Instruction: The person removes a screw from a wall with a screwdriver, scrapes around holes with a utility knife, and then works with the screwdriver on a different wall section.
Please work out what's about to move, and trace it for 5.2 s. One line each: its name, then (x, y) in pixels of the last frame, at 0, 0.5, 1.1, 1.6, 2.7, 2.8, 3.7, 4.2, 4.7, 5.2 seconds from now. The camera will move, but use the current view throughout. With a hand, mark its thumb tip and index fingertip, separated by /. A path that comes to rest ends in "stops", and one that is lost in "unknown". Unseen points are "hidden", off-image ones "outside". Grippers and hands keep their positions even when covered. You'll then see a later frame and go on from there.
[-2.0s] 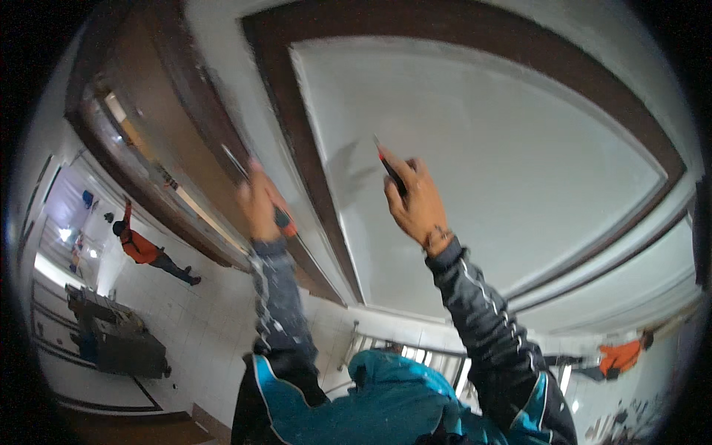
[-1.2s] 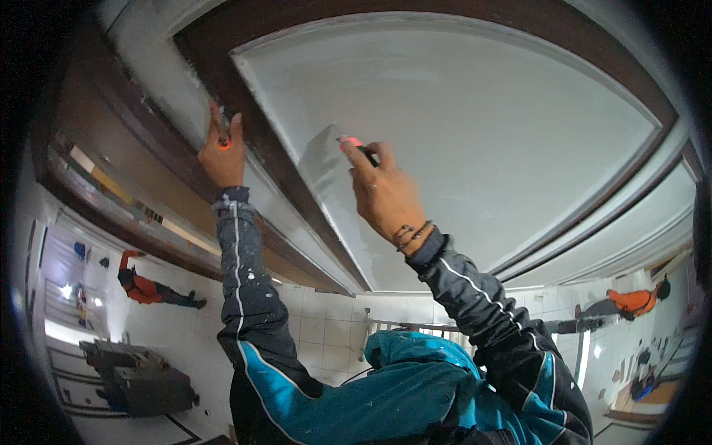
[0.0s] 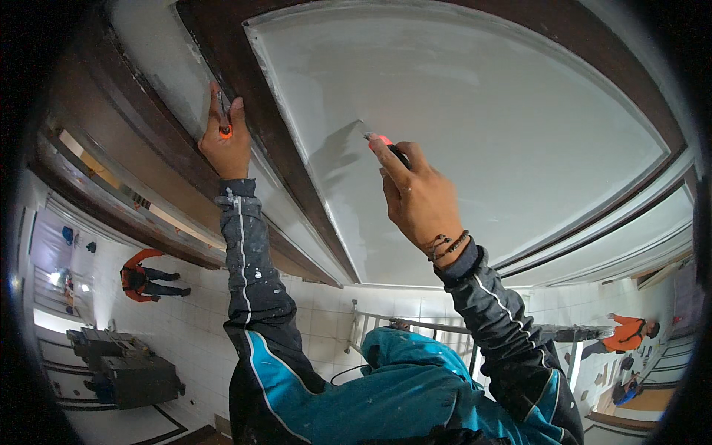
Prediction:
orange and black screwdriver: (225, 127) (223, 120) (222, 110) (223, 113) (228, 121) (222, 124) (233, 118) stops
red and black utility knife: (394, 152) (400, 132) (432, 122) (418, 135) (373, 157) (369, 155) (371, 169) (333, 144) (370, 150) (401, 141)
left hand: (242, 97)/(217, 86) (240, 90)/(217, 75) (243, 80)/(221, 76) (243, 78)/(214, 67) (244, 93)/(225, 82) (240, 97)/(222, 87) (254, 88)/(230, 80) (248, 88)/(218, 75) (246, 87)/(240, 107) (250, 88)/(225, 82)
right hand: (390, 178)/(377, 138) (414, 155)/(378, 119) (440, 139)/(396, 107) (426, 154)/(399, 114) (372, 166)/(391, 134) (363, 164)/(386, 136) (377, 138)/(370, 124) (314, 157)/(374, 120) (355, 175)/(368, 119) (408, 160)/(372, 124)

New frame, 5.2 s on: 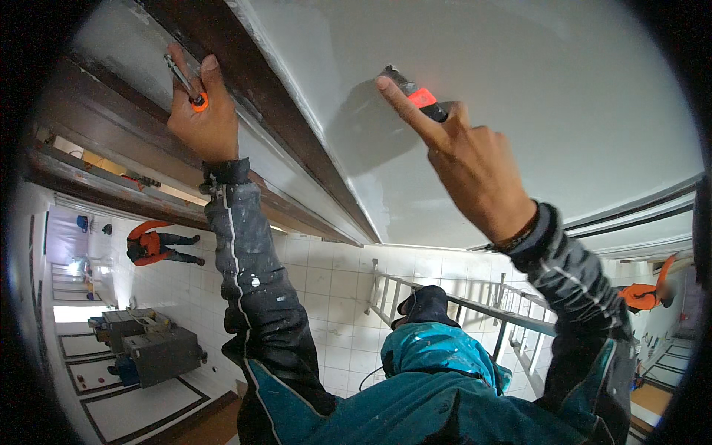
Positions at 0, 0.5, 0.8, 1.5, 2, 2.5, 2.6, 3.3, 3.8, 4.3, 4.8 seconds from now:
orange and black screwdriver: (197, 99) (199, 96) (331, 140) (357, 115) (418, 244) (498, 279) (510, 280) (538, 311) (523, 317) (520, 326) (513, 312)
red and black utility knife: (432, 108) (466, 179) (494, 241) (512, 299) (516, 292) (513, 302) (531, 306) (560, 331) (549, 336) (543, 349) (543, 327)
left hand: (218, 56)/(190, 55) (217, 56)/(189, 53) (359, 108)/(343, 96) (368, 78)/(366, 80) (429, 217)/(436, 232) (488, 254)/(507, 258) (496, 256)/(519, 252) (481, 260)/(499, 249) (498, 269)/(506, 244) (504, 270)/(516, 247) (487, 257)/(495, 228)
right hand: (441, 133)/(391, 86) (447, 200)/(448, 162) (482, 250)/(481, 238) (502, 304)/(502, 297) (505, 294)/(506, 291) (495, 321)/(518, 300) (506, 316)/(523, 298) (533, 345)/(546, 310) (526, 349)/(533, 322) (521, 359)/(530, 334) (512, 340)/(523, 322)

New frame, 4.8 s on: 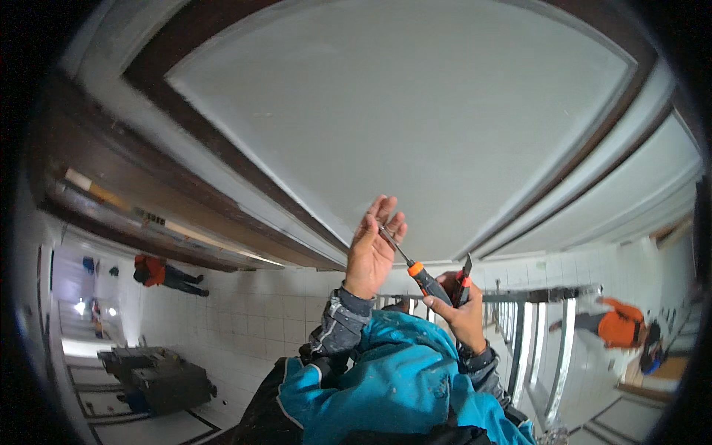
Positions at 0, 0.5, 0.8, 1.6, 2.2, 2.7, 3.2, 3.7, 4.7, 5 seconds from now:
orange and black screwdriver: (416, 269) (328, 207) (303, 182) (370, 233) (407, 240) (441, 241) (450, 237) (453, 246) (435, 249) (444, 249)
red and black utility knife: (464, 286) (359, 270) (327, 254) (393, 229) (434, 246) (470, 247) (479, 241) (486, 242) (483, 286) (473, 303)
small dark screw: hidden (309, 149) (286, 128) (361, 183) (403, 195) (451, 196) (463, 190) (469, 189) (433, 200) (448, 200)
left hand: (368, 217)/(378, 196) (304, 157)/(312, 146) (285, 140)/(288, 120) (357, 188)/(380, 179) (354, 214)/(368, 218) (361, 326)/(364, 325) (370, 316)/(371, 318) (359, 316)/(356, 316) (451, 271)/(440, 229) (453, 269)/(446, 230)
right hand: (427, 300)/(439, 283) (346, 273)/(344, 241) (323, 254)/(312, 227) (368, 231)/(373, 214) (406, 235)/(412, 226) (443, 234)/(450, 229) (449, 229)/(455, 223) (458, 236)/(462, 229) (493, 278)/(483, 277) (481, 300)/(468, 307)

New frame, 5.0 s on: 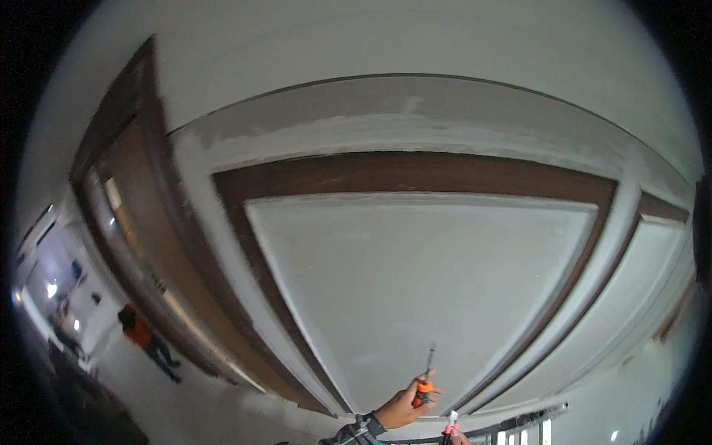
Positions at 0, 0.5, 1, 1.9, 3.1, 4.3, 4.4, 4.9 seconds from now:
orange and black screwdriver: (425, 386) (429, 391) (396, 387) (396, 386) (327, 353) (330, 351) (335, 351) (340, 353)
red and black utility knife: (449, 432) (463, 438) (462, 422) (514, 426) stops
small dark screw: (433, 345) (442, 351) (385, 337) (392, 337) (320, 301) (339, 305) (344, 306) (345, 308)
left hand: (432, 403)/(429, 370) (435, 409)/(435, 378) (416, 408)/(409, 370) (414, 408)/(410, 371) (345, 365)/(332, 349) (332, 369)/(326, 354) (338, 369)/(330, 354) (330, 367)/(352, 361)
right hand: (458, 430)/(445, 437) (475, 424)/(467, 416) (465, 422)/(454, 422) (524, 427)/(521, 426) (459, 406)/(459, 400) (342, 307)/(331, 309) (347, 308)/(336, 309) (349, 311)/(340, 310)

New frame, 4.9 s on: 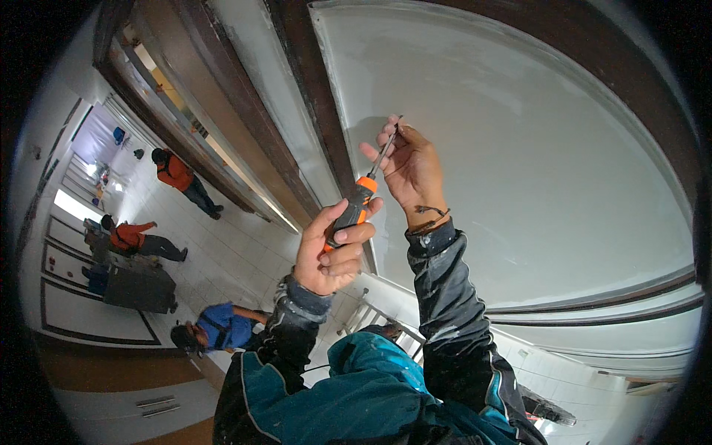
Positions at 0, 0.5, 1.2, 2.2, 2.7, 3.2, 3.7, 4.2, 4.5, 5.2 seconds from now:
orange and black screwdriver: (366, 186) (369, 188) (371, 185) (363, 181) (368, 181) (377, 181) (366, 175) (372, 181) (374, 174) (372, 179)
left hand: (338, 202)/(380, 204) (333, 220)/(386, 228) (327, 223)/(370, 222) (345, 221)/(369, 223) (336, 220)/(372, 230) (353, 223)/(388, 238) (317, 214)/(369, 214) (324, 218)/(383, 225) (373, 234)/(351, 206) (341, 226)/(362, 207)
right hand: (404, 124)/(390, 119) (396, 118)/(392, 114) (393, 118)/(394, 111) (393, 121)/(395, 114) (399, 116)/(398, 115) (401, 121)/(393, 113) (399, 119)/(394, 110) (399, 118)/(390, 108) stops

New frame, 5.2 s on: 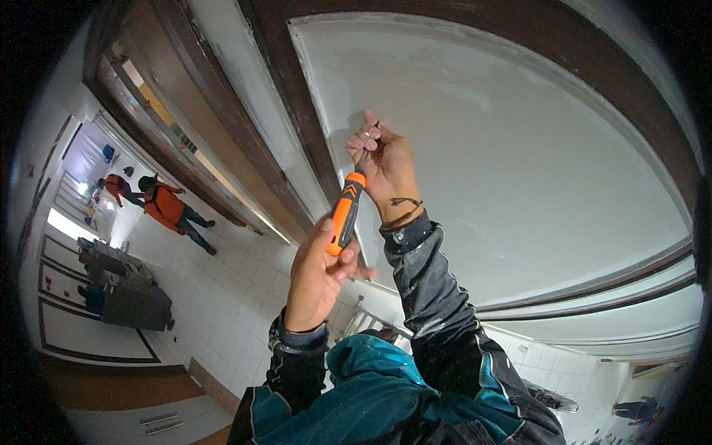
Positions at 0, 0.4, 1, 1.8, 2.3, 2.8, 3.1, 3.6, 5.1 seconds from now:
orange and black screwdriver: (355, 181) (359, 181) (355, 180) (361, 170) (366, 172) (362, 174) stops
small dark screw: (377, 123) (382, 124) (377, 124) (386, 123) (392, 123) (389, 124) (379, 125) (386, 124) (387, 126)
left hand: (328, 224)/(347, 207) (329, 232)/(349, 212) (352, 232)/(352, 208) (361, 226)/(360, 177) (357, 209)/(357, 185) (330, 211)/(340, 195) (373, 218)/(355, 182) (352, 220)/(350, 180) (353, 224)/(344, 192)
right hand: (377, 122)/(368, 112) (380, 124)/(373, 111) (376, 124)/(368, 112) (388, 122)/(378, 113) (390, 122)/(383, 112) (392, 122)/(383, 113) (387, 125)/(372, 116) (389, 121)/(383, 118) (387, 123)/(377, 113)

